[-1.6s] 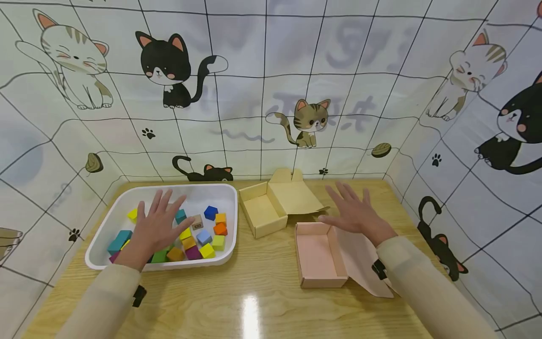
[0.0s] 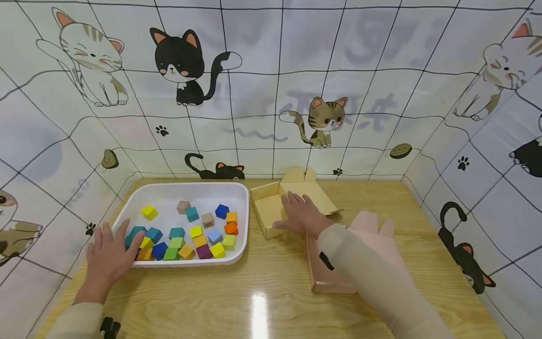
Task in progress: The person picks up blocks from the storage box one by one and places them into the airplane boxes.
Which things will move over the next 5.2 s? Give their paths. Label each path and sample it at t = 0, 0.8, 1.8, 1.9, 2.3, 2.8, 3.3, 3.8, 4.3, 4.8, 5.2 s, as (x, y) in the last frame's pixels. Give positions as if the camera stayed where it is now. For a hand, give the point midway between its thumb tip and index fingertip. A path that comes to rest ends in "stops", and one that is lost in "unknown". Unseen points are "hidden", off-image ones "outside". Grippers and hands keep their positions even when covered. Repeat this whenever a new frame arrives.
white plastic storage tray: (181, 223) (189, 219) (190, 212) stops
light orange cube: (231, 218) (231, 218) (235, 214) (235, 214) (236, 214) (242, 192) (269, 188) (262, 193) stops
left hand: (137, 227) (149, 222) (152, 222) (153, 222) (154, 222) (155, 217) stops
right hand: (281, 210) (281, 204) (244, 212) (244, 213) (244, 212) (251, 193) (276, 189) (268, 193) (269, 195) (269, 193) (271, 190)

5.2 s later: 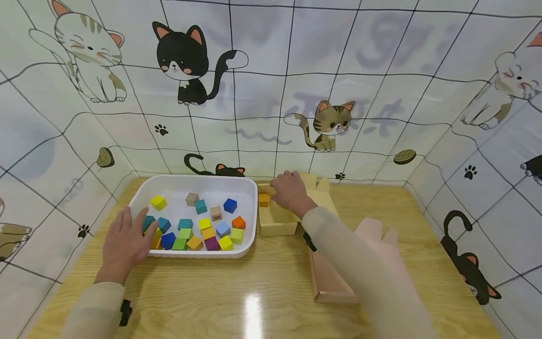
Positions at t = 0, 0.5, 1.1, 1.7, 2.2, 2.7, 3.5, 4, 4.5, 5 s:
red-orange block: (238, 222) (238, 222) (238, 222) (238, 223) (238, 223) (236, 207) (272, 189) (273, 198) stops
right hand: (273, 193) (258, 207) (241, 220) (241, 222) (242, 222) (241, 207) (278, 191) (282, 199) (280, 197) (281, 193)

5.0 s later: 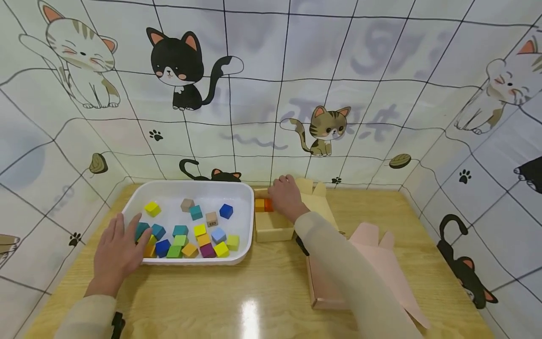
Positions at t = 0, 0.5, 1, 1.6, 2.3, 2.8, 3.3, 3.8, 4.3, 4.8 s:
yellow-green cube: (232, 242) (232, 242) (232, 242) (230, 241) (231, 235) (241, 204) (269, 194) (278, 200) (278, 204) (277, 205)
right hand: (278, 198) (260, 199) (237, 229) (238, 241) (239, 235) (245, 205) (271, 194) (284, 202) stops

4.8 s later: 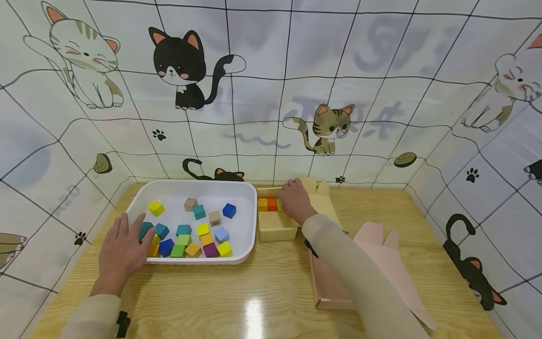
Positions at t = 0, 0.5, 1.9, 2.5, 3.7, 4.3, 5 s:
white plastic storage tray: (191, 220) (191, 220) (191, 220) (192, 219) (201, 220) stops
yellow cardboard box: (291, 212) (291, 212) hidden (300, 213) stops
yellow-green cube: (280, 204) (292, 207) stops

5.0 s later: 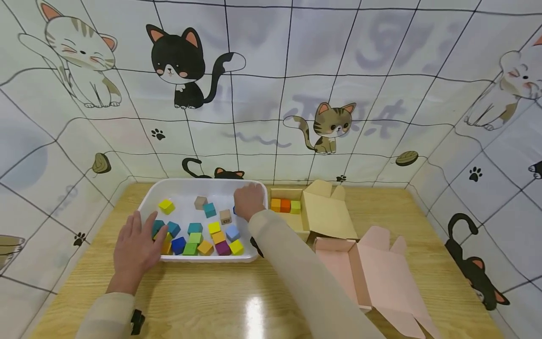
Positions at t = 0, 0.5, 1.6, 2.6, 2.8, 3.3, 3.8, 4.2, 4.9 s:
dark blue cube: (235, 210) (234, 212) (255, 191) (280, 210) (279, 212) (276, 215) (275, 215) (275, 214) hidden
right hand: (243, 206) (241, 208) (264, 192) (288, 212) (286, 212) (285, 215) (284, 218) (283, 215) (263, 209)

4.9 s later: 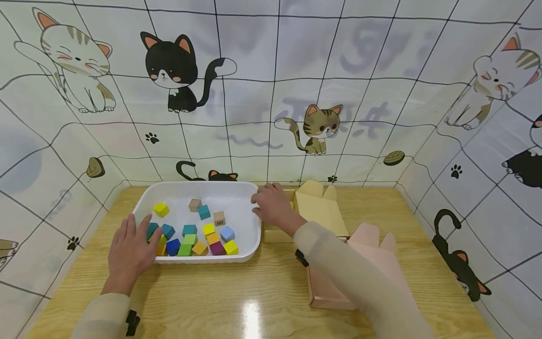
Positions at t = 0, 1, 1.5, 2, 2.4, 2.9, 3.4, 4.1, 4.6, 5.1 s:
light blue cube: (227, 234) (227, 234) (228, 230) (236, 213) (255, 198) (278, 199) (282, 209) (279, 211) stops
right hand: (256, 209) (228, 234) (231, 230) (240, 212) (259, 198) (282, 200) (286, 212) stops

